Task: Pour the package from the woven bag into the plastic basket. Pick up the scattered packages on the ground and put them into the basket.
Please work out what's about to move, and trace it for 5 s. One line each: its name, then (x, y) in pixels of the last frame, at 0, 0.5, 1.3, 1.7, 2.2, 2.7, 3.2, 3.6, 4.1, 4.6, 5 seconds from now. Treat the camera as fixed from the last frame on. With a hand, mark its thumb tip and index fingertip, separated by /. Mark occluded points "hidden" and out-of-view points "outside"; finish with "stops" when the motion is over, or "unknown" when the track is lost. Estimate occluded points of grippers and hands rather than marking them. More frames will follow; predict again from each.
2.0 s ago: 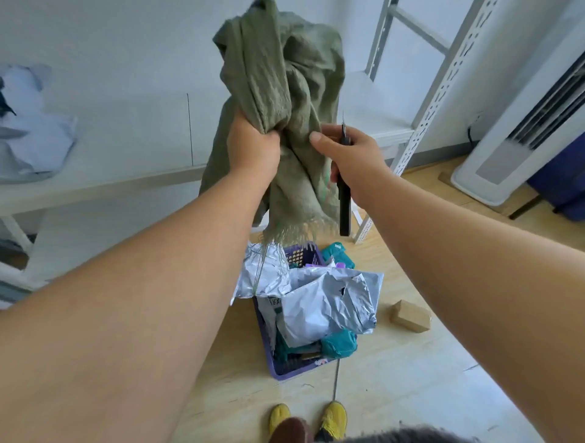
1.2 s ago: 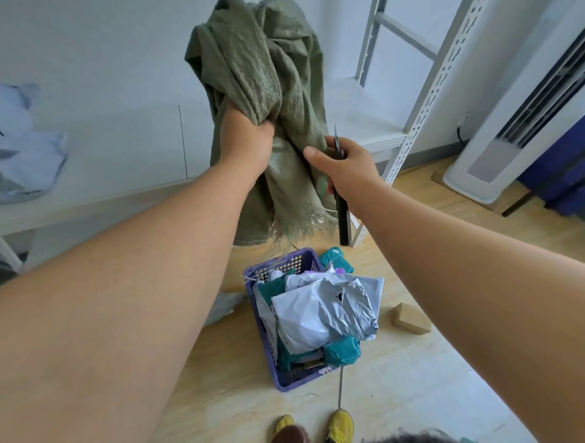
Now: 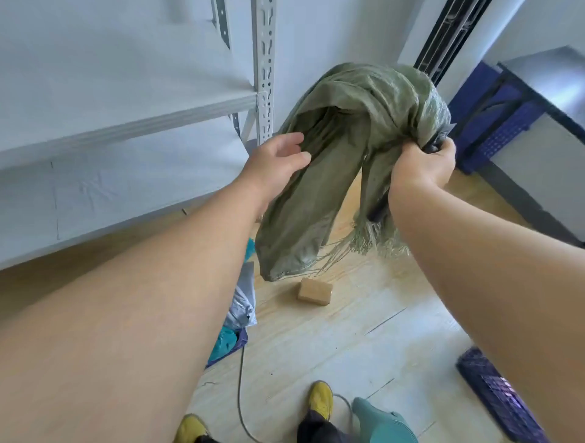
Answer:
green woven sack: (347, 137) (326, 204) (295, 257) (306, 254) (294, 278) stops
black utility knife: (428, 151) (365, 206) (322, 254) (319, 247) (332, 302) (301, 281) (305, 278) (285, 274) (258, 277) (245, 271) (218, 277)
small cardboard box: (315, 291) (315, 291) (315, 291) (315, 291) (312, 292) (291, 282) (285, 252) (235, 255) (229, 260) (211, 252) (175, 264)
large torn grey mailer: (239, 306) (239, 306) (239, 306) (239, 306) (239, 306) (239, 306) (239, 306) (239, 306) (142, 280) (182, 288) (169, 292)
left hand: (309, 155)/(306, 135) (291, 235)/(295, 227) (293, 269)/(291, 256) (291, 278)/(290, 268) (291, 296)/(292, 290) (282, 293)/(277, 282) (291, 255)/(260, 243) (262, 266)/(262, 250) (194, 291)/(206, 285) (178, 272)/(164, 268) (186, 298)/(178, 276)
right hand: (415, 142)/(423, 141) (358, 205)/(360, 202) (317, 253)/(318, 252) (318, 255)/(325, 238) (312, 304)/(315, 277) (289, 293)/(302, 276) (283, 262)/(297, 243) (263, 266)/(267, 260) (228, 271)/(239, 258) (207, 263)/(223, 249) (169, 279)/(184, 249)

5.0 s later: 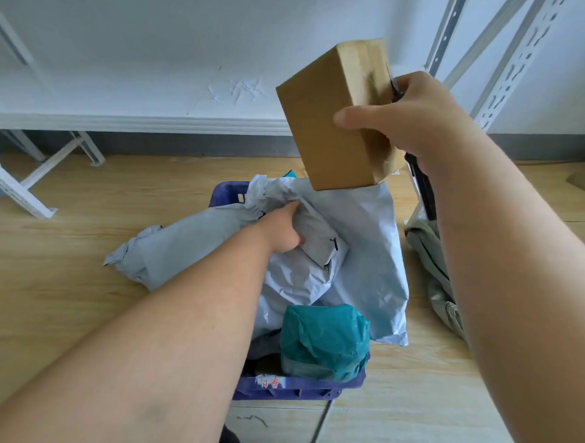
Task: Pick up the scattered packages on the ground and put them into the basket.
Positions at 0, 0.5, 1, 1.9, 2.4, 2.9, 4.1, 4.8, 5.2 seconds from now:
black utility knife: (420, 175) (437, 192) (319, 160) (264, 190) (253, 201) (230, 181) (172, 230) (182, 183) (195, 148)
small cardboard box: (340, 117) (364, 144) (307, 195) (226, 198) (231, 192) (221, 188) (232, 213) stops
large torn grey mailer: (265, 251) (263, 223) (286, 285) (279, 291) stops
small crumpled grey package: (133, 256) (133, 256) (133, 256) (133, 256) (133, 256) (133, 256) (148, 258) (154, 197) (163, 144)
left hand: (303, 238)/(303, 202) (313, 213)/(324, 188) (267, 251)/(259, 236) (215, 159)/(209, 168) (235, 209)/(248, 191) (221, 192)/(230, 193) (173, 270)/(169, 276) (126, 201)/(118, 194) (112, 158)/(100, 148)
right hand: (331, 110)/(370, 95) (360, 128)/(393, 136) (284, 190)/(326, 174) (213, 137)/(237, 155) (226, 169)/(224, 172) (205, 132)/(221, 158) (169, 230)/(159, 231) (169, 197)/(175, 190) (163, 150)/(192, 157)

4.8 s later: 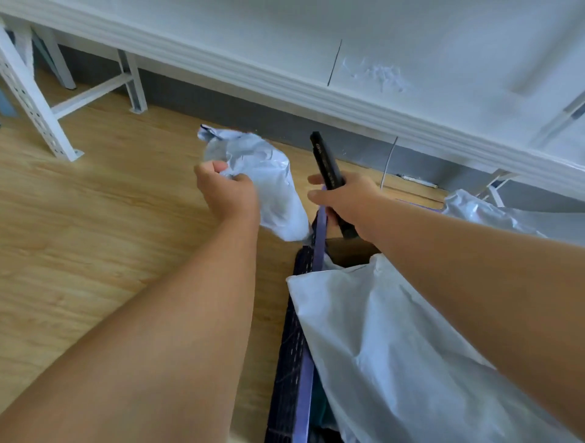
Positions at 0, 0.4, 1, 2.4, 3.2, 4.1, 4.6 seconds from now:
black utility knife: (331, 178) (414, 141) (557, 192) (495, 264) (561, 350) (497, 319) (474, 295)
purple plastic basket: (329, 347) (329, 347) (329, 347) (329, 347) (329, 347) (325, 307) (303, 284)
large torn grey mailer: (402, 356) (402, 356) (402, 356) (405, 384) (378, 366) (348, 330) (327, 309)
small crumpled grey package: (261, 181) (334, 117) (480, 248) (443, 289) (436, 316) (414, 281) (390, 256)
left hand: (232, 179)/(223, 166) (263, 118)/(244, 98) (478, 176)/(448, 178) (469, 321)/(416, 239) (460, 369)/(441, 287) (421, 295)/(417, 258) (394, 279)/(391, 243)
right hand: (310, 193)/(312, 184) (370, 130)/(394, 152) (533, 221)/(535, 211) (490, 308)/(498, 291) (538, 335)/(540, 349) (462, 324)/(474, 330) (442, 314)/(459, 321)

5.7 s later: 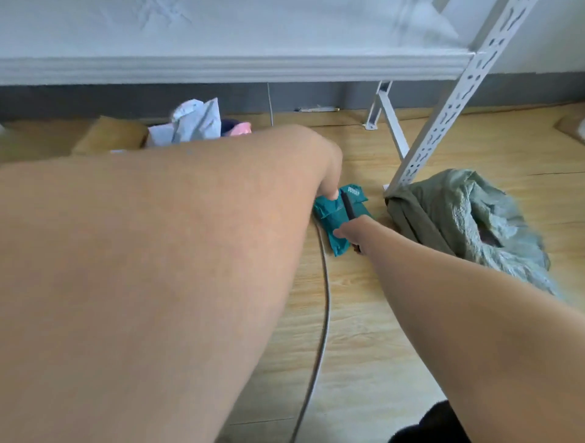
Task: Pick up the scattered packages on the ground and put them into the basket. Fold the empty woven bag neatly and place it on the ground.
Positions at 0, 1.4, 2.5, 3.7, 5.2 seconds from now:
green woven sack: (475, 224) (475, 224) (475, 224) (475, 224) (525, 316)
black utility knife: (349, 212) (376, 36) (60, 114) (440, 162) (548, 287)
small teal package: (338, 216) (349, 107) (75, 160) (136, 170) hidden
left hand: (339, 191)/(328, 174) (318, 95)/(322, 44) (21, 161)/(72, 146) (382, 185)/(371, 179) (501, 294)/(440, 256)
right hand: (336, 233)/(353, 229) (358, 77)/(358, 68) (75, 148)/(96, 122) (425, 171)/(421, 187) (521, 288)/(535, 294)

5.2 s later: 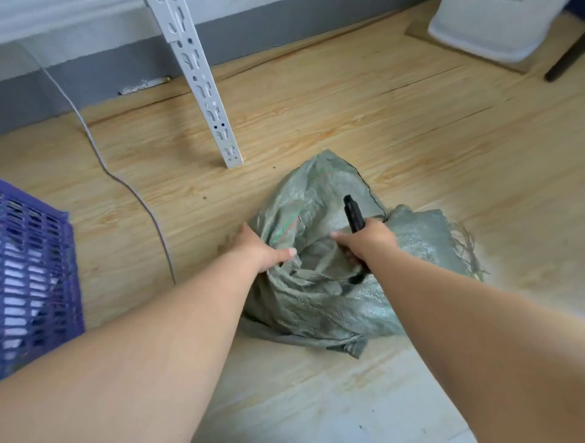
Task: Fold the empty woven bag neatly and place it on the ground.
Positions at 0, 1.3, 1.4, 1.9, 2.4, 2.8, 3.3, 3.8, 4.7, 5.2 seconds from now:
green woven sack: (334, 265) (338, 236) (329, 239) (277, 239) (294, 240) (307, 254) (313, 271) (309, 296) (333, 198) (318, 197)
black utility knife: (356, 224) (392, 179) (359, 181) (308, 195) (365, 219) (371, 208) (357, 251) (340, 279) (391, 249) (354, 254)
left hand: (296, 252)/(243, 227) (301, 238)/(291, 217) (305, 268)/(304, 247) (224, 211)/(205, 203) (230, 254)/(216, 221) (255, 335)/(241, 278) (247, 288)/(206, 239) (252, 296)/(237, 304) (259, 188)/(223, 151) (289, 166)/(254, 146)
right hand: (327, 235)/(350, 235) (374, 193)/(382, 195) (334, 169)/(340, 181) (292, 208)/(295, 199) (368, 245)/(381, 219) (362, 225)/(366, 218) (358, 283)/(365, 235) (354, 299)/(356, 294) (400, 267)/(391, 256) (344, 278)/(336, 265)

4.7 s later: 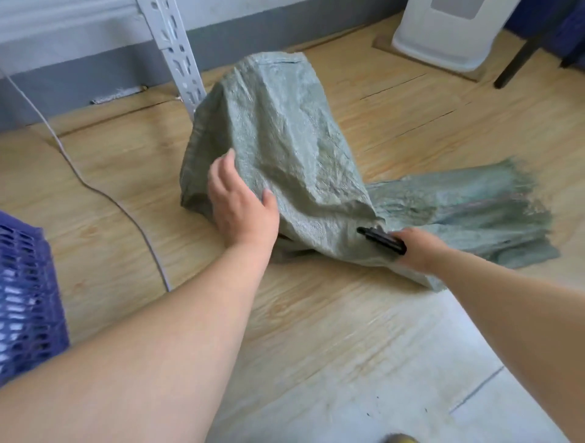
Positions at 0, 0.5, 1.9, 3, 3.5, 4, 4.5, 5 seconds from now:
green woven sack: (334, 192) (321, 191) (290, 251) (285, 235) (305, 197) outside (344, 149) (363, 215)
black utility knife: (384, 240) (353, 245) hidden (327, 237) (380, 117) outside (421, 183) (299, 276)
left hand: (263, 186)/(227, 151) (290, 164)/(254, 147) (145, 235)/(154, 195) (149, 259)/(176, 254) (139, 108)/(146, 95) outside (185, 218)/(199, 210) (229, 273)/(233, 271)
right hand: (393, 256)/(383, 247) (345, 268)/(337, 258) (290, 292)/(287, 283) (331, 264)/(334, 239) (379, 142)/(384, 140) outside (422, 187)/(437, 192) (305, 288)/(294, 281)

